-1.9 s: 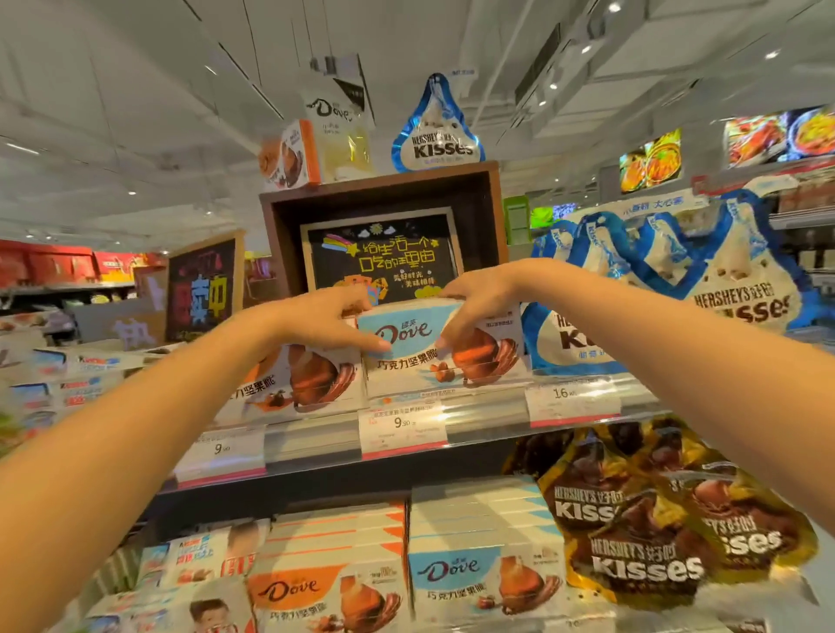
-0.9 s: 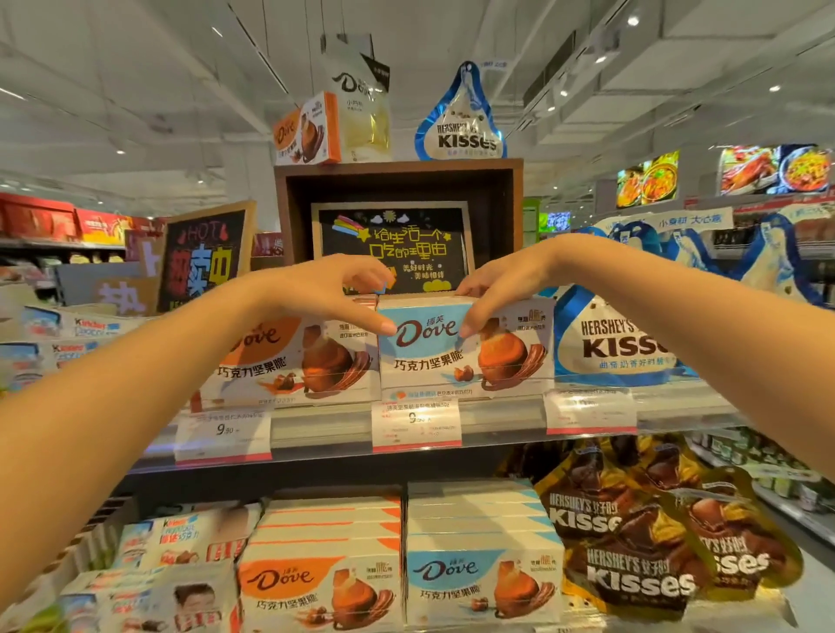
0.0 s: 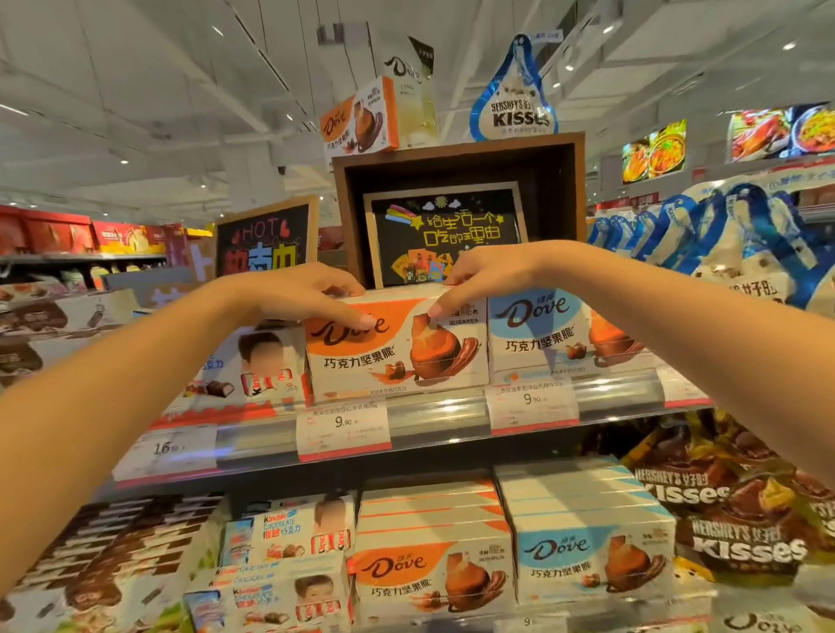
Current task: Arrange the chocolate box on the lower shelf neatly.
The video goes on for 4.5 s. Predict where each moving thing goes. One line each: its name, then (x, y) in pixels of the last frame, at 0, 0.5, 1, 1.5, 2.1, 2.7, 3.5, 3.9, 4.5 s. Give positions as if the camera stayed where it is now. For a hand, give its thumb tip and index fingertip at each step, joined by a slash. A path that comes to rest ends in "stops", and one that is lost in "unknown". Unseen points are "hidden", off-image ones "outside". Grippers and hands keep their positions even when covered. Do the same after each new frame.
white Kinder chocolate box: hidden hidden hidden (231, 329) (225, 322) (236, 329) (249, 326) (237, 326) (241, 328)
left hand: (374, 324)/(378, 311) (378, 346)/(373, 312) (283, 334)/(287, 292) (197, 325)/(198, 333) (185, 325)/(184, 331) (190, 326)/(199, 331) (209, 379)/(240, 322) (195, 382)/(222, 347) (210, 374)/(246, 314)
right hand: (426, 311)/(451, 323) (425, 310)/(434, 319) (356, 301)/(365, 274) (263, 336)/(267, 334) (258, 298)/(260, 320) (265, 315)/(273, 334) (258, 362)/(273, 339) (232, 376)/(263, 341) (248, 362)/(266, 341)

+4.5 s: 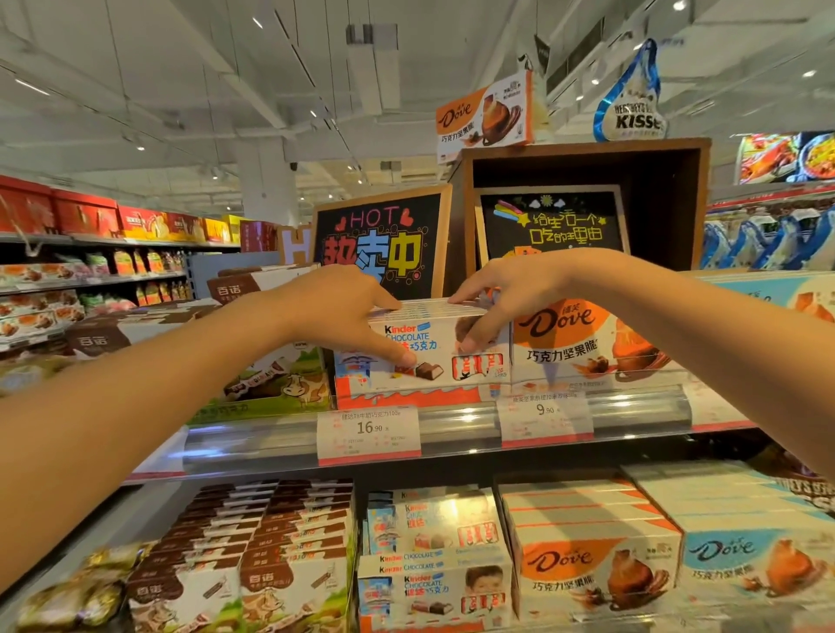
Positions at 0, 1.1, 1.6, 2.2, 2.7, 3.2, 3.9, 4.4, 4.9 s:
left hand: (419, 354)/(418, 298) (219, 355)/(255, 274) (200, 336)/(236, 265) (205, 348)/(243, 264) (211, 374)/(247, 266) (151, 374)/(199, 328) (179, 364)/(221, 330) (186, 366)/(219, 315) (164, 371)/(208, 333)
right hand: (453, 344)/(442, 326) (283, 280)/(266, 266) (286, 279)/(261, 265) (248, 301)/(252, 268) (230, 328)/(215, 288) (231, 343)/(265, 309) (237, 296)/(271, 312) (213, 273)/(258, 275) (225, 303)/(217, 304)

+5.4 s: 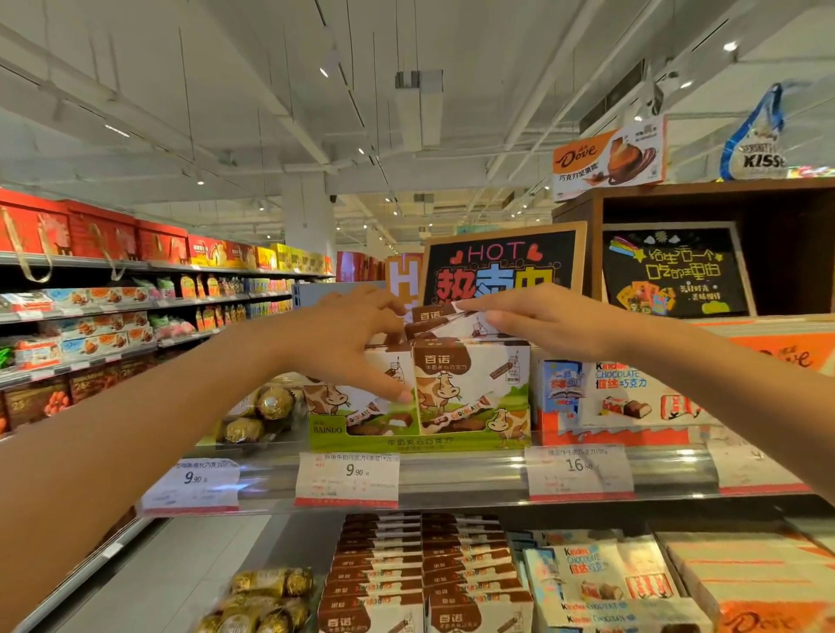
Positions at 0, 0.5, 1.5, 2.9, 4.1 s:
brown and white Bainuo chocolate box: (459, 321) (464, 319) (469, 322) (473, 324) (470, 335)
left hand: (411, 392)/(401, 351) (428, 339)/(412, 338) (426, 334)/(415, 318) (370, 308)/(374, 312) (356, 388)/(364, 328)
right hand: (484, 310)/(453, 298) (500, 299)/(487, 295) (478, 321)/(483, 315) (497, 314)/(480, 300) (466, 370)/(467, 311)

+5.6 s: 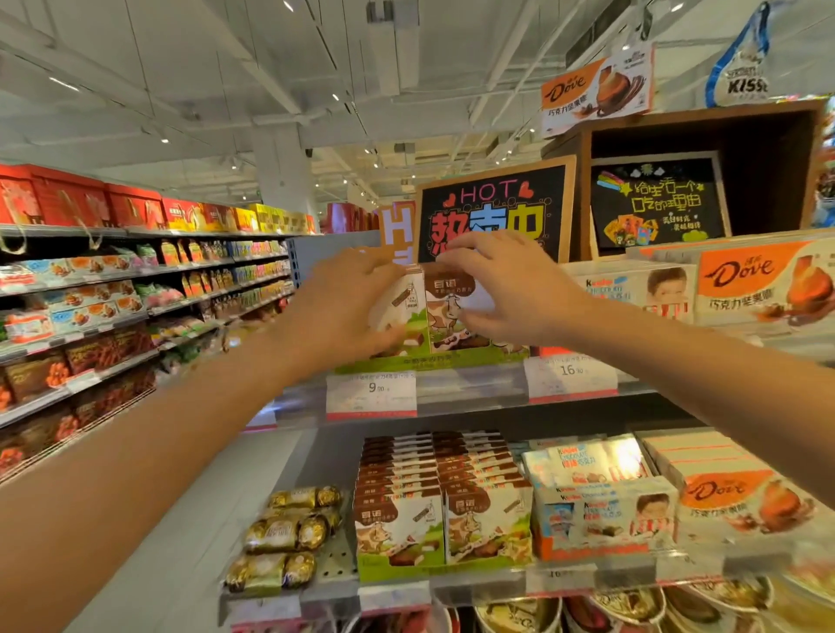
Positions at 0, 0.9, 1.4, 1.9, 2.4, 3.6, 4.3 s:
left hand: (406, 324)/(405, 271) (422, 531)/(426, 455) (418, 505)/(380, 450) (399, 477)/(391, 456) (404, 472)/(378, 449) (464, 525)/(446, 444) (527, 530)/(509, 445)
right hand: (453, 312)/(435, 258) (465, 527)/(450, 450) (470, 515)/(480, 431) (470, 503)/(476, 443) (455, 506)/(469, 444) (484, 517)/(478, 447) (577, 443)/(557, 417)

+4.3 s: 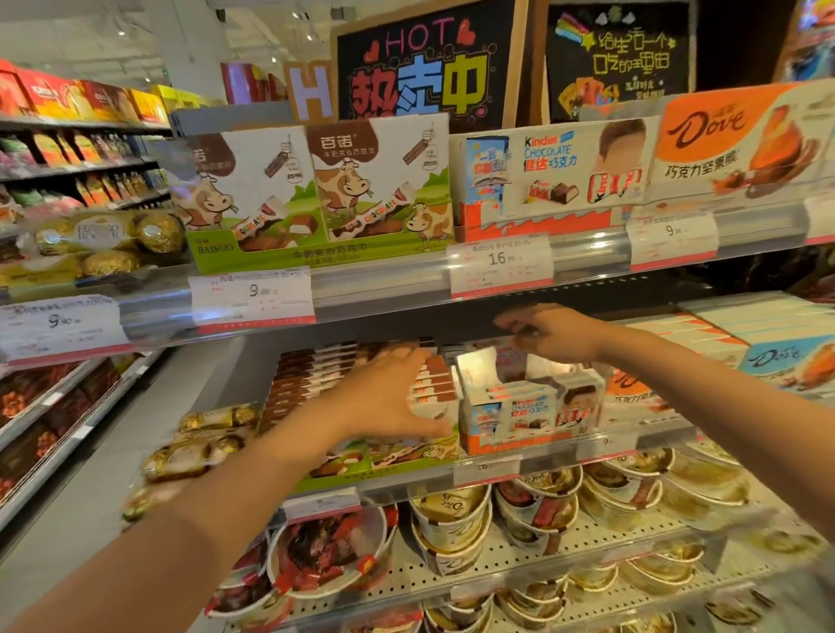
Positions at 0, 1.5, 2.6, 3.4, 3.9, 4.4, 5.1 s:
white Kinder chocolate box: hidden (524, 347) (527, 347) (532, 348) (530, 351) (532, 354) (536, 367)
left hand: (452, 433)/(439, 350) (503, 416)/(493, 360) (502, 415)/(489, 339) (508, 380)/(510, 358) (496, 427)/(505, 359) (491, 428)/(492, 332) (493, 429)/(500, 339)
right hand: (510, 343)/(492, 317) (524, 368)/(523, 360) (523, 361)/(513, 347) (518, 319)/(505, 323) (521, 361)/(509, 351) (513, 346)/(499, 340) (532, 338)/(524, 343)

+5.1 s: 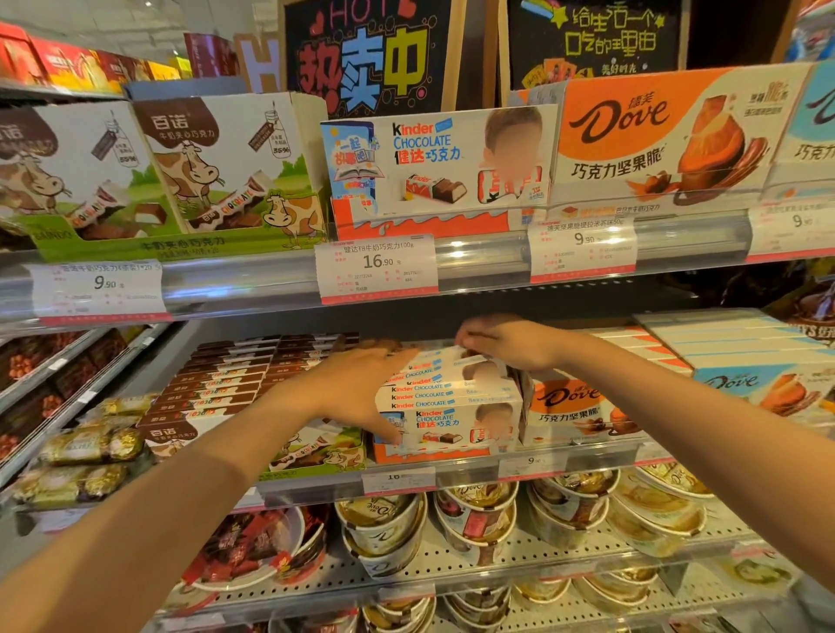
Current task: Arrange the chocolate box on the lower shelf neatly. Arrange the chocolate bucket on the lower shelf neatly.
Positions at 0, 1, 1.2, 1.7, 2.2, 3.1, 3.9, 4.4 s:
left hand: (403, 439)/(427, 343) (406, 422)/(425, 360) (409, 422)/(424, 364) (407, 425)/(421, 364) (409, 428)/(411, 335) (383, 417)/(382, 363) (168, 598)/(164, 561) (170, 563)/(97, 494)
right hand: (458, 345)/(454, 349) (486, 374)/(469, 371) (478, 336)/(458, 325) (454, 347)/(455, 339) (473, 413)/(442, 343) (441, 419)/(422, 354) (295, 561)/(301, 551) (238, 601)/(301, 494)

